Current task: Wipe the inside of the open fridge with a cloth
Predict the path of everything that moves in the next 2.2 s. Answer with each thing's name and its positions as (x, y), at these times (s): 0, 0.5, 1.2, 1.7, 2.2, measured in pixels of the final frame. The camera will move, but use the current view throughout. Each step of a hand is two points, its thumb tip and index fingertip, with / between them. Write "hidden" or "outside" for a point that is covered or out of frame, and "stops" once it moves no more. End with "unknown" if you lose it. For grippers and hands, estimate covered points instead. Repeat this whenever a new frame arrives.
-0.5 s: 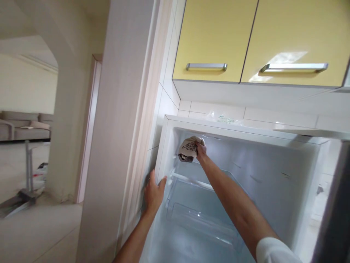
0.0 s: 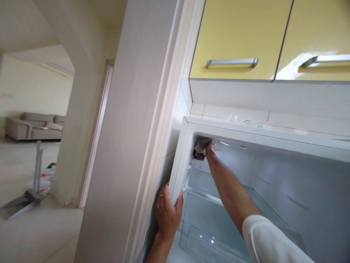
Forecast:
beige cloth with dark print: (201, 148) (199, 151) (214, 186) outside hidden
left hand: (179, 192)/(169, 182) (180, 192)/(168, 183) (177, 194)/(167, 182) outside unknown
right hand: (210, 138)/(207, 141) (204, 138)/(203, 141) (229, 171)/(225, 160) outside unknown

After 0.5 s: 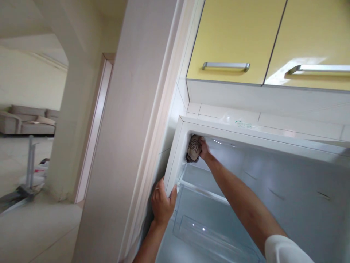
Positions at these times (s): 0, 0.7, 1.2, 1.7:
beige cloth with dark print: (194, 148) (204, 178) outside hidden
left hand: (174, 186)/(164, 177) (171, 187)/(163, 177) outside unknown
right hand: (199, 136)/(198, 139) (217, 166)/(215, 156) outside/(286, 255) unknown

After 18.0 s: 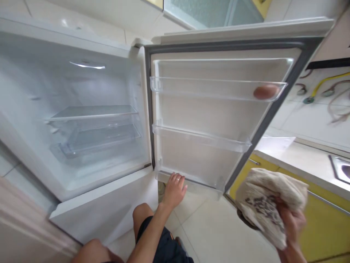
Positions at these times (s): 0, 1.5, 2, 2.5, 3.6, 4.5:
beige cloth with dark print: hidden hidden (143, 188) (170, 212) (152, 190) (162, 166)
white upper fridge door: (213, 113) (210, 114) (207, 117) (205, 117) (205, 114) (205, 114)
left hand: (187, 186)/(186, 178) (188, 191)/(187, 177) (190, 191)/(185, 176) (192, 185)/(183, 175) (179, 215)/(183, 205) (170, 194)/(171, 187)

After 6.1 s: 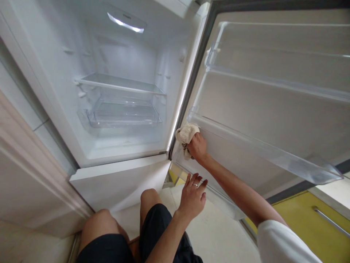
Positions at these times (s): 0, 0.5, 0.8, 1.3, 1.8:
beige cloth with dark print: (187, 137) (182, 153) (183, 159) (202, 173) (251, 187)
left hand: (203, 193)/(208, 181) (200, 201)/(204, 178) (191, 206)/(197, 183) (186, 190)/(189, 172) (214, 200)/(210, 182)
right hand: (191, 138)/(188, 135) (184, 155)/(181, 152) (186, 163)/(182, 159) (207, 177)/(204, 177) (257, 191)/(256, 187)

